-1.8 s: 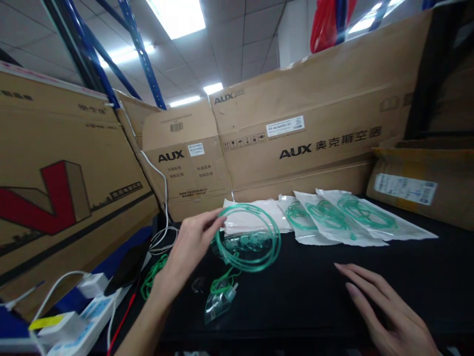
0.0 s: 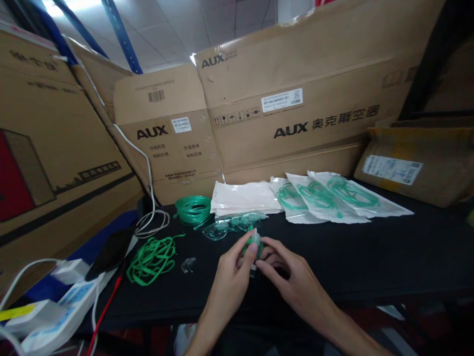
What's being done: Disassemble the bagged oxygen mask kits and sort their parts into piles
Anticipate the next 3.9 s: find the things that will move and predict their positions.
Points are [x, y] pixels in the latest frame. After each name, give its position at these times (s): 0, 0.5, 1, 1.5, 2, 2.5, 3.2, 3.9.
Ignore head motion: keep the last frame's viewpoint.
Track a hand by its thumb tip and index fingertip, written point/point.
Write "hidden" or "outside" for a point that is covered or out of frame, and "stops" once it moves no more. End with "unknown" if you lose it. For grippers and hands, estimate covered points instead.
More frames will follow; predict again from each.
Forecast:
clear oxygen mask: [253, 249] [261, 251] [263, 251] [265, 259] [266, 260] [267, 258] [271, 243] [271, 245]
green elastic strap: [248, 244] [252, 235] [258, 247] [252, 257] [256, 255] [244, 252] [254, 244] [251, 257]
left hand: [254, 247]/[256, 233] [254, 249]/[252, 234] [257, 251]/[252, 244] [262, 255]/[264, 259] [261, 261]/[264, 272] [262, 255]/[263, 267] [246, 248]/[247, 259] [264, 259]/[263, 261]
right hand: [260, 263]/[256, 243] [269, 247]/[262, 233] [264, 255]/[256, 239] [263, 254]/[261, 251] [263, 252]/[262, 253] [266, 257]/[262, 256] [274, 240]/[275, 237] [275, 245]/[270, 233]

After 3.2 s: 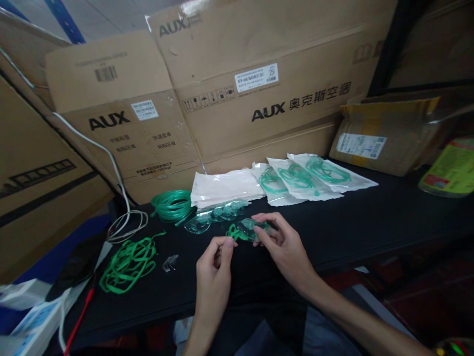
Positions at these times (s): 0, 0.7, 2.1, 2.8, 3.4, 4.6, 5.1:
clear oxygen mask: [253, 229] [253, 231] [255, 225] [250, 230] [246, 229] [245, 236] [250, 228]
green elastic strap: [236, 233] [234, 246] [157, 263] [124, 264] [124, 264] hidden hidden
left hand: [226, 239]/[229, 249] [246, 246]/[246, 248] [136, 225]/[136, 246] [165, 240]/[167, 240] [245, 233]/[243, 219] [236, 232]/[236, 236] [234, 224]/[239, 231]
right hand: [254, 227]/[256, 223] [256, 231]/[251, 220] [255, 232]/[253, 220] [253, 230]/[247, 229] [253, 239]/[247, 219] [247, 241]/[240, 226] [249, 234]/[251, 219]

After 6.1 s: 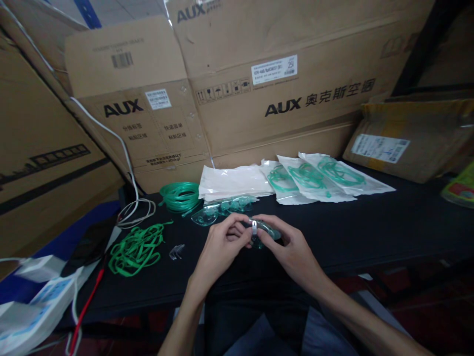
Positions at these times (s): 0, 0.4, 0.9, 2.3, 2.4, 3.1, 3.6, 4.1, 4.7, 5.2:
clear oxygen mask: [261, 231] [264, 231] [266, 232] [259, 231] [257, 229] [252, 236] [251, 238] [259, 188] [248, 202] [244, 204]
metal nose clip: [254, 227] [257, 226] [258, 226] [249, 228] [247, 226] [212, 234] [177, 252] [175, 253] [171, 255] [171, 255]
left hand: [253, 231]/[251, 226] [253, 226]/[249, 225] [259, 235]/[260, 235] [254, 236]/[254, 219] [252, 235]/[252, 218] [220, 237]/[220, 228] [185, 257]/[185, 238] [233, 204]/[237, 196] [237, 207]/[240, 199] [238, 206]/[240, 199]
right hand: [257, 231]/[252, 222] [259, 228]/[254, 224] [261, 227]/[256, 221] [256, 231]/[254, 222] [255, 235]/[252, 221] [250, 237]/[246, 225] [249, 241]/[244, 227] [253, 195]/[252, 182] [252, 206]/[248, 197] [251, 200]/[244, 198]

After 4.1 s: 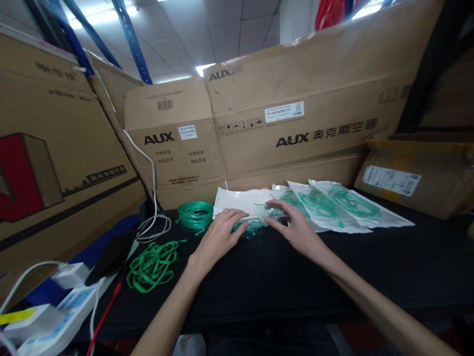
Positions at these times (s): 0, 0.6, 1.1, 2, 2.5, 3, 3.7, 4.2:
clear oxygen mask: [273, 214] [261, 226] [258, 227] [257, 227] [252, 227] [252, 226] [244, 228] [250, 227]
left hand: [248, 226]/[251, 219] [250, 230]/[253, 222] [251, 229]/[253, 222] [251, 226]/[255, 219] [213, 228]/[214, 223] [215, 236]/[216, 227] [205, 235]/[208, 222] [196, 223]/[200, 215]
right hand: [267, 219]/[266, 207] [265, 230]/[261, 221] [264, 224]/[257, 221] [262, 223]/[255, 218] [263, 226]/[253, 218] [264, 224]/[253, 217] [252, 226]/[242, 220] [270, 227]/[261, 221]

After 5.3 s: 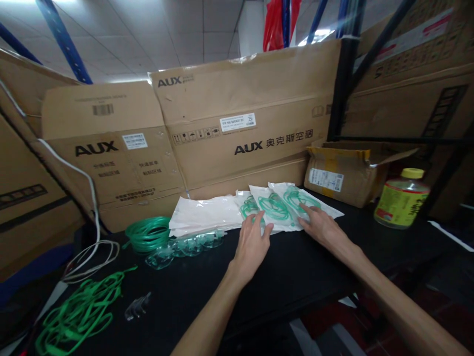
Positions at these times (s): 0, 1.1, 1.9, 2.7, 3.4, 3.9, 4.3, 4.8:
white and clear kit pouch: [305, 201] [305, 182] [195, 197] [201, 187] [210, 192] [206, 192] [179, 195] [195, 213]
coiled green oxygen tube: [302, 201] [307, 183] [196, 194] [208, 192] [216, 201] [220, 204] [243, 196] [270, 179]
clear oxygen mask with green strap: hidden hidden [192, 189] [201, 178] [208, 183] [208, 190] [221, 205] [257, 203]
left hand: [270, 225]/[265, 213] [282, 201]/[281, 196] [196, 199]/[198, 195] [208, 209]/[204, 199] [215, 217]/[212, 208] [186, 198]/[197, 203] [163, 204]/[175, 204] [192, 206]/[195, 215]
right hand: [300, 215]/[299, 205] [318, 171]/[315, 171] [226, 209]/[227, 217] [228, 211]/[230, 207] [227, 211]/[232, 210] [231, 207]/[236, 212] [250, 193]/[254, 199] [276, 182]/[276, 191]

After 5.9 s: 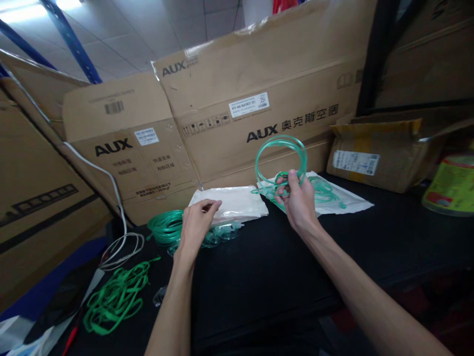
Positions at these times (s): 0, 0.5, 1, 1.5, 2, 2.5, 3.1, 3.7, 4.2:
coiled green oxygen tube: [281, 164] [281, 161] [282, 150] [249, 178] [269, 223] [297, 250] [279, 265] [284, 260] [284, 260]
clear oxygen mask with green strap: [272, 192] [272, 188] [284, 200] [280, 270] [311, 308] [232, 278] [225, 299] [233, 298] [231, 305]
left hand: [221, 203]/[219, 208] [244, 213]/[237, 204] unknown
right hand: [287, 168]/[286, 178] [292, 165]/[286, 174] [298, 155]/[291, 168] [277, 182]/[281, 195] [284, 218]/[293, 228] [307, 243]/[298, 240] [312, 256]/[300, 250] [250, 304]/[248, 304] [250, 307]/[252, 314]

